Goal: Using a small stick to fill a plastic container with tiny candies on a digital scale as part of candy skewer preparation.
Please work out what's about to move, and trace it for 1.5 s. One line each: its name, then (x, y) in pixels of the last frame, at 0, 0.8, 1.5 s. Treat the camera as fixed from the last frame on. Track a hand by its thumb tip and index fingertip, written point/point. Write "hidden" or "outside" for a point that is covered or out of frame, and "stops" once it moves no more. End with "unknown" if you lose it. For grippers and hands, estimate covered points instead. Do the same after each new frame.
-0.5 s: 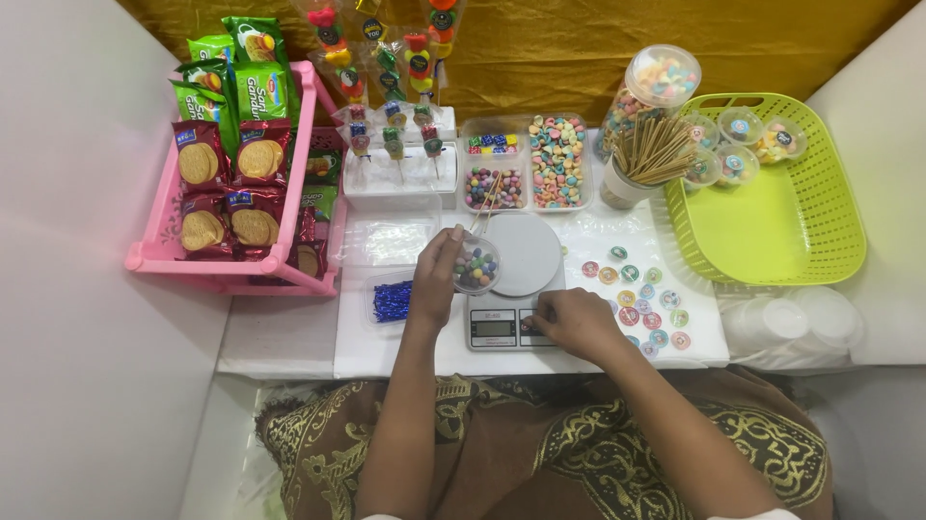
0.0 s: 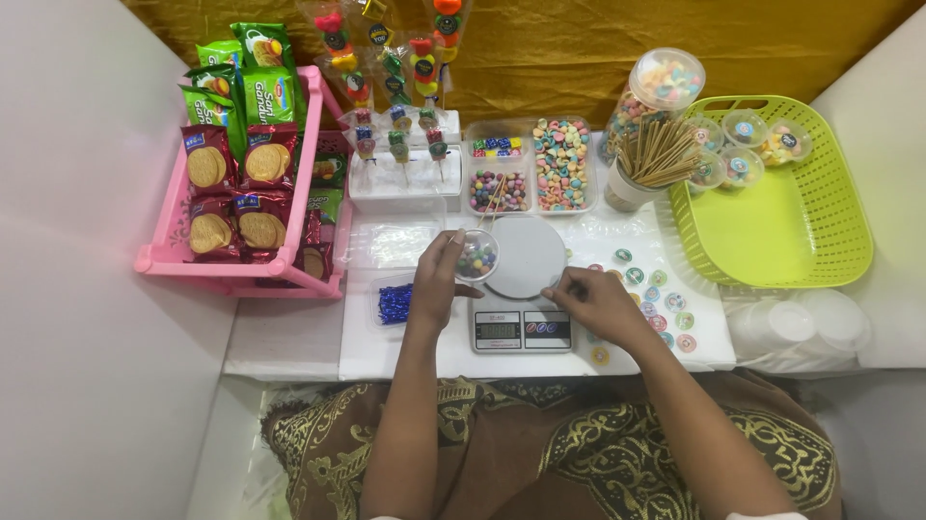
small clear plastic cup of colorful candies: (473, 256) (472, 231) (511, 241)
left hand: (462, 232)/(478, 240) (483, 246)/(464, 214) (530, 260)/(497, 226)
right hand: (551, 293)/(563, 303) (572, 264)/(583, 279) (572, 263)/(581, 278)

